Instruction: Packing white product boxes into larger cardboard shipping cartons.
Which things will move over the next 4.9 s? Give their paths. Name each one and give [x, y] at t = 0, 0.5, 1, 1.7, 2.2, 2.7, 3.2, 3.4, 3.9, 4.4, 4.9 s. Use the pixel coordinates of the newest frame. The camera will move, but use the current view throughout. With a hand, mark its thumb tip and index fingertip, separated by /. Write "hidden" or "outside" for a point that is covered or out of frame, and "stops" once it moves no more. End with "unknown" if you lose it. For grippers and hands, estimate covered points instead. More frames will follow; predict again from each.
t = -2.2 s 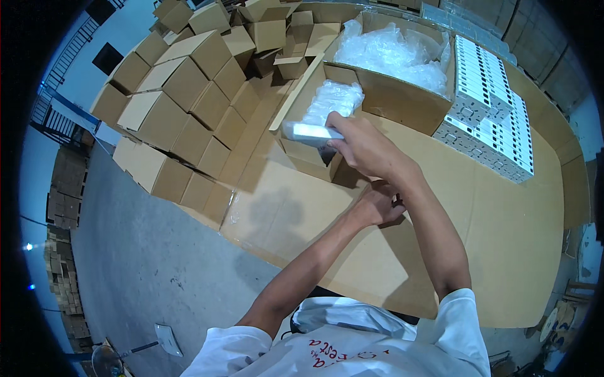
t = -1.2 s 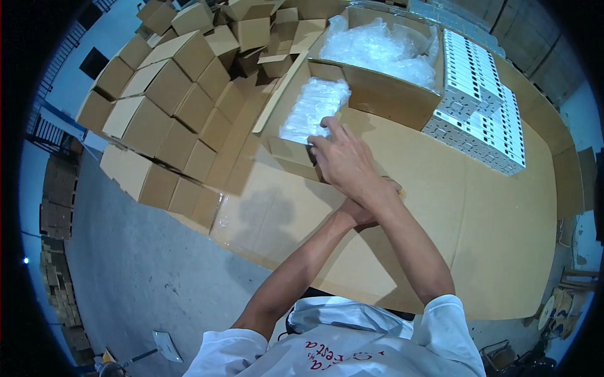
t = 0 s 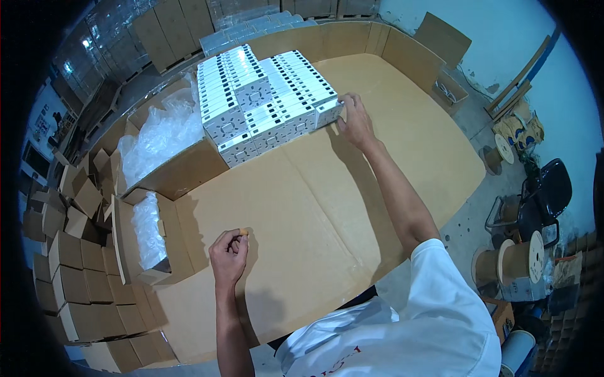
white product box with red logo: [327, 112] [330, 126] [260, 200] [219, 220] [225, 217] [228, 219] [228, 219] [227, 218] [226, 212] [229, 213] [228, 219]
clear plastic bag: hidden hidden hidden hidden hidden hidden hidden hidden hidden [156, 108] [139, 197]
left hand: [243, 238]/[243, 233] [240, 242]/[239, 238] [220, 243]/[214, 229] [201, 238]/[193, 224] [209, 238]/[196, 222] [211, 239]/[200, 224] [187, 245]/[170, 232] [155, 194]/[146, 185] [157, 113]/[155, 117] [150, 103]/[146, 102] [124, 206]/[123, 196]
right hand: [342, 117]/[339, 98] [343, 131]/[336, 118] [255, 210]/[251, 193] [221, 231]/[216, 222] [231, 225]/[227, 207] [234, 229]/[229, 212] [230, 232]/[226, 211] [232, 230]/[228, 208] [228, 214]/[226, 192] [230, 215]/[230, 192] [234, 229]/[235, 195]

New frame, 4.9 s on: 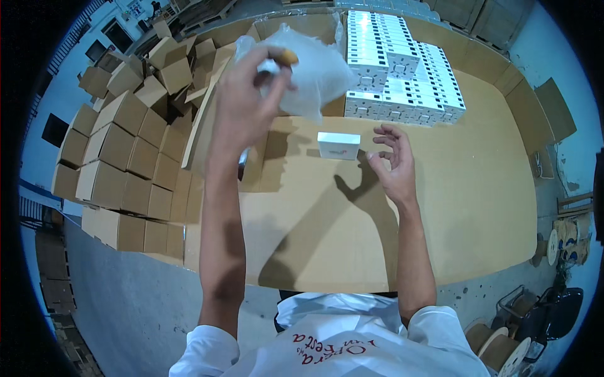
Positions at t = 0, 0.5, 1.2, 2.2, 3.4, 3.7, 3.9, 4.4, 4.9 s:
white product box with red logo: [339, 146] [339, 146] [339, 146] [339, 146] [343, 163] [345, 180] [345, 189] [335, 200] [333, 200]
clear plastic bag: [310, 72] [334, 218] [329, 245] [315, 221] [325, 212] [325, 214] [325, 216] stops
left hand: [286, 71]/[288, 61] [313, 202]/[315, 193] [320, 225]/[322, 212] [310, 239]/[301, 211] [310, 231]/[305, 208] [309, 231]/[304, 208] [311, 231]/[305, 209] [316, 224]/[315, 207] [319, 210]/[323, 205]
right hand: [366, 158]/[380, 129] [361, 229]/[365, 214] [348, 228]/[351, 225] [332, 211]/[329, 201] [357, 171]/[366, 160] [360, 180]/[367, 171] [359, 184]/[364, 175] [349, 193]/[353, 183] [348, 213]/[346, 207]

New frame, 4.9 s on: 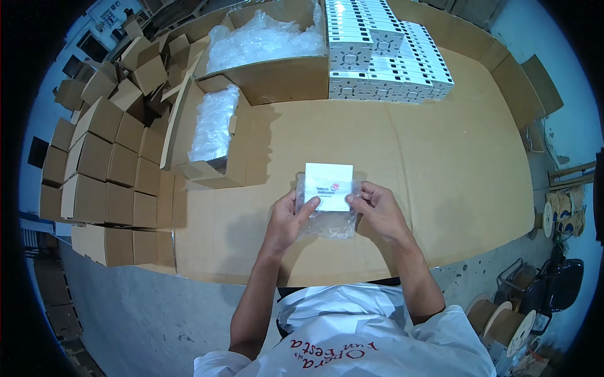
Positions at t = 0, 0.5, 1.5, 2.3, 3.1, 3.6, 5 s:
white product box with red logo: [328, 188] [328, 194] [330, 177] [332, 204] [334, 182] [339, 183] [203, 182]
clear plastic bag: [327, 205] [328, 194] [329, 174] [333, 204] [333, 181] [342, 182] [205, 180]
left hand: [316, 198]/[319, 192] [316, 188]/[319, 179] [318, 177]/[321, 170] [314, 209]/[321, 205] [307, 172]/[314, 163] [310, 205]/[305, 178] [295, 208]/[290, 181]
right hand: [347, 200]/[344, 193] [349, 184]/[344, 182] [353, 167]/[344, 165] [353, 214]/[346, 207] [342, 188]/[341, 174] [339, 193]/[335, 179] [189, 194]/[177, 181]

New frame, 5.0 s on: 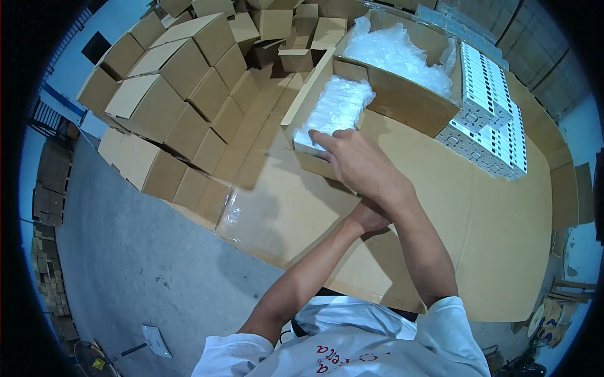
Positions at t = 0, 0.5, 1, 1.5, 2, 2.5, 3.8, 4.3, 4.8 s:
white product box with red logo: [313, 146] [318, 147] [322, 147] [331, 131] stops
clear plastic bag: [312, 145] [317, 146] [321, 147] [331, 131] stops
white product box with red logo: hidden hidden hidden [522, 160] [522, 160] [522, 169] [435, 158] [434, 164] [441, 166]
left hand: [408, 214]/[411, 188] [408, 211]/[410, 189] [416, 205]/[419, 191] [444, 186]/[446, 179] [463, 185]/[462, 179] [461, 189]/[462, 184] [434, 163]/[429, 140] [431, 169]/[429, 147] [450, 138]/[444, 112]
right hand: [330, 154]/[318, 134] [328, 158]/[327, 145] [343, 160]/[338, 147] [504, 159]/[507, 140] [540, 178]/[549, 164] [538, 185]/[544, 173] [456, 175]/[462, 168] [455, 178]/[463, 167] [455, 178]/[467, 164]

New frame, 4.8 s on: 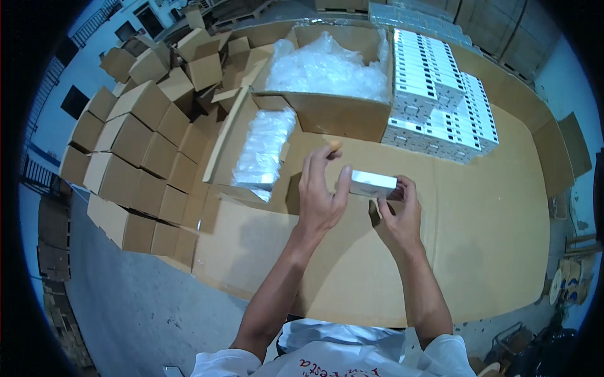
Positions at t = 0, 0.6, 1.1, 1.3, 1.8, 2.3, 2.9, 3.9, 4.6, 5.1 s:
clear plastic bag: hidden hidden [320, 35] [316, 24] outside [357, 192] [370, 261] [362, 260] [359, 277] [359, 274]
left hand: [346, 165]/[332, 140] [335, 28]/[317, 24] [328, 28]/[315, 24] [317, 16]/[306, 17] outside [321, 218]/[323, 203] [357, 260]/[348, 233] [353, 259]/[335, 228] [359, 257]/[363, 239] [349, 254]/[347, 229]
right hand: [381, 199]/[394, 179] [390, 194]/[404, 171] [390, 188]/[401, 164] [391, 188]/[402, 166] [395, 202]/[410, 176] [405, 234]/[423, 205] [392, 260]/[401, 244] [385, 256]/[387, 251] [385, 259]/[383, 257] [379, 258]/[380, 256]

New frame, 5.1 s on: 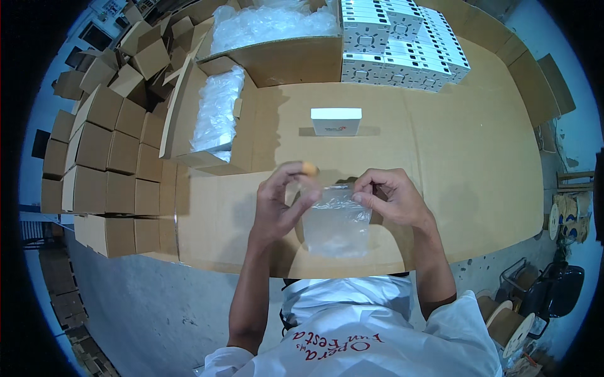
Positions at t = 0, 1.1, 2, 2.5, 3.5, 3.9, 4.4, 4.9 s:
white product box with red logo: [336, 122] [332, 121] [339, 128] [338, 149] [327, 164] [339, 164] [334, 175] [334, 147]
clear plastic bag: [336, 221] [326, 186] [325, 187] [324, 188] [329, 185] [337, 173] [331, 169] [332, 144]
left hand: [320, 201]/[311, 173] [321, 204]/[311, 180] [321, 207]/[311, 181] [320, 207]/[309, 181] [319, 179]/[317, 172] [327, 168]/[323, 157] [315, 153]/[321, 152] [308, 143]/[314, 137]
right hand: [355, 199]/[356, 196] [350, 129]/[341, 113] [362, 137]/[372, 127] [359, 152]/[369, 137] [360, 162]/[359, 153] [356, 162]/[354, 160] [354, 148]/[348, 149] [356, 143]/[349, 137]

